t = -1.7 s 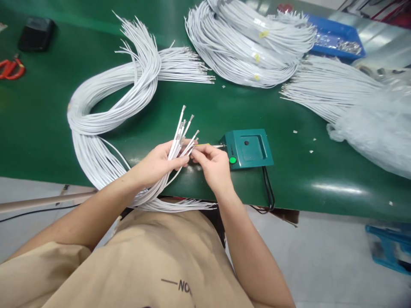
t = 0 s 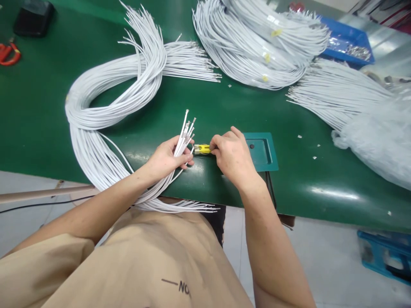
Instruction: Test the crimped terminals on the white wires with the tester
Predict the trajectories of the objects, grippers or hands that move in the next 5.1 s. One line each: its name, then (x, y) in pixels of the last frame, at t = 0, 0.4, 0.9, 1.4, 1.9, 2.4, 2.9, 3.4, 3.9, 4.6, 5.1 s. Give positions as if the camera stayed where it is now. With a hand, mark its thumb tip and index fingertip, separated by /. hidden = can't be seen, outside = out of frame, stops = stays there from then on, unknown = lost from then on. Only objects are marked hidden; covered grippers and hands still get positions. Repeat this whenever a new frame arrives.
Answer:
bunch of white wires with crimped terminals: (179, 150) (180, 150) (170, 151) (174, 157) (172, 157) (169, 160) (168, 158) (170, 149) (179, 150) (175, 151) (173, 155)
yellow tester clip: (203, 149) (205, 149) (209, 149) (209, 149) (209, 149) (209, 149) (207, 149) (205, 149) (206, 149) (214, 151) (214, 151)
left hand: (194, 156)/(194, 143) (196, 157)/(194, 145) (189, 151)/(188, 147) (191, 164)/(186, 156) (195, 161)/(184, 155) (191, 163)/(181, 158) (191, 165)/(193, 140) (193, 155)/(189, 139) (198, 156)/(194, 144) (190, 157)/(190, 145) (190, 158)/(190, 150)
right hand: (220, 149)/(211, 150) (212, 145)/(208, 140) (169, 184)/(168, 187) (194, 147)/(195, 149) (203, 150)/(196, 152) (204, 151)/(192, 152) (197, 152)/(191, 153) (211, 148)/(208, 147) (219, 147)/(212, 149) (176, 177)/(174, 181) (181, 188)/(183, 194)

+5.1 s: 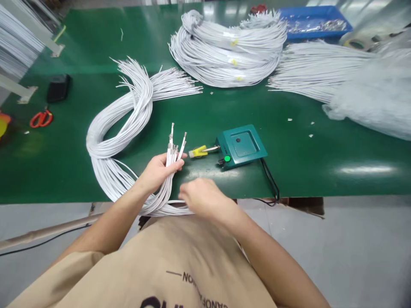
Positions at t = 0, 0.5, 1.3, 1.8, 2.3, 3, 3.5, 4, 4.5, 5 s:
left hand: (184, 162)/(185, 156) (186, 161)/(179, 157) (186, 160)/(176, 159) (186, 160)/(178, 158) (188, 162)/(190, 149) (188, 159)/(186, 149) (192, 159)/(187, 150) (189, 161)/(186, 152) (185, 160)/(186, 155) (189, 164)/(180, 162)
right hand: (183, 189)/(187, 195) (185, 149)/(185, 152) (190, 147)/(187, 151) (190, 147)/(184, 151) (188, 152)/(186, 157) (202, 150)/(199, 148) (209, 149)/(203, 152) (184, 161)/(186, 162) (179, 189)/(182, 194) (186, 152)/(185, 156)

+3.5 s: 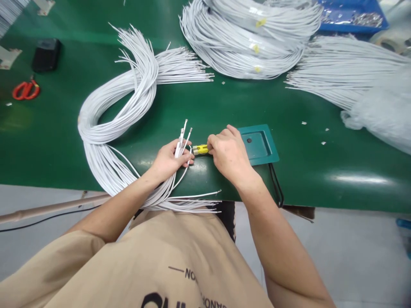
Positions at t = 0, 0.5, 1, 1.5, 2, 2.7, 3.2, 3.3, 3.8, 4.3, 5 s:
bunch of white wires with crimped terminals: (179, 152) (178, 154) (173, 157) (174, 159) (172, 160) (173, 159) (176, 154) (176, 154) (179, 153) (171, 155) (170, 162)
left hand: (196, 155)/(191, 145) (193, 158)/(190, 146) (189, 157)/(190, 151) (194, 162)/(183, 158) (194, 161)/(179, 160) (193, 161)/(194, 146) (196, 156)/(192, 144) (197, 155)/(192, 144) (198, 157)/(194, 146) (189, 156)/(187, 148) (186, 165)/(185, 152)
right hand: (216, 147)/(209, 149) (188, 158)/(191, 159) (179, 187)/(183, 192) (193, 149)/(191, 153) (197, 139)/(190, 150) (196, 153)/(192, 159) (214, 148)/(209, 150) (215, 148)/(210, 150) (210, 146)/(206, 143) (174, 186)/(174, 188) (184, 152)/(184, 156)

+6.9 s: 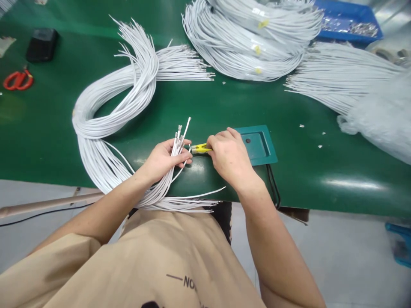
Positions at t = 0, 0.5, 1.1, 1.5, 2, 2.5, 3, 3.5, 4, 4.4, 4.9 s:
bunch of white wires with crimped terminals: (175, 152) (180, 150) (167, 154) (167, 158) (163, 158) (164, 161) (163, 159) (167, 160) stops
left hand: (194, 154)/(190, 144) (195, 156)/(192, 146) (183, 154)/(182, 148) (182, 163)/(181, 147) (183, 162)/(172, 158) (185, 164)/(173, 160) (183, 161)/(173, 157) (184, 161)/(189, 145) (185, 162)/(186, 141) (185, 161)/(189, 145) (185, 161)/(188, 145)
right hand: (214, 148)/(209, 149) (212, 145)/(208, 146) (173, 179)/(172, 184) (182, 153)/(183, 157) (185, 153)/(186, 156) (186, 143)/(183, 153) (186, 152)/(184, 150) (189, 157)/(188, 160) (186, 149)/(182, 152) (188, 155)/(186, 157) (184, 154)/(183, 158)

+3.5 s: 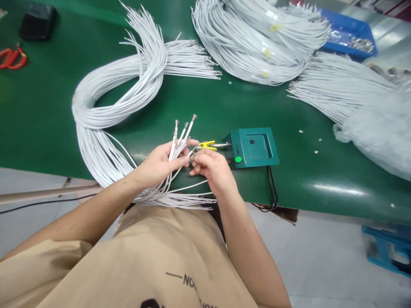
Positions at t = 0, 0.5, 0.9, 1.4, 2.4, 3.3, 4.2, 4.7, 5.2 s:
bunch of white wires with crimped terminals: (173, 156) (173, 156) (173, 157) (173, 156) (175, 155) (174, 156) (183, 151) (183, 149) (171, 149)
left hand: (191, 158)/(196, 142) (192, 159)/(193, 137) (192, 158)/(195, 142) (192, 158)/(194, 142) (192, 160)/(195, 141) (192, 160)/(192, 144) (199, 153)/(197, 142) (198, 155)/(195, 145) (188, 151)/(187, 146)
right hand: (196, 154)/(195, 157) (195, 146)/(190, 148) (195, 152)/(193, 153) (192, 150)/(190, 154) (195, 149)/(195, 149) (198, 147)/(194, 148) (220, 145)/(214, 146) (213, 144)/(209, 141) (176, 173)/(175, 176)

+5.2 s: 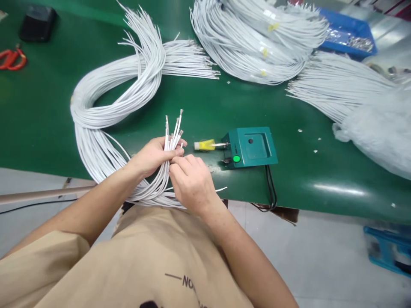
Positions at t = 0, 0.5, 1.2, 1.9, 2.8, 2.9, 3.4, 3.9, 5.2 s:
bunch of white wires with crimped terminals: (169, 149) (166, 150) (168, 151) (169, 153) (178, 151) (179, 150) (182, 148) (175, 149) (168, 156)
left hand: (186, 150)/(185, 145) (183, 150)/(181, 140) (188, 153)/(177, 152) (189, 154)/(178, 153) (195, 151)/(197, 138) (196, 151)/(198, 139) (198, 154)/(195, 142) (190, 151)/(189, 141) (188, 159)/(175, 158)
right hand: (174, 172)/(173, 175) (179, 180)/(179, 183) (193, 146)/(190, 146) (196, 144)/(190, 144) (215, 144)/(210, 146) (216, 146)/(210, 147) (217, 143)/(212, 146) (179, 168)/(177, 171) (193, 153)/(189, 153)

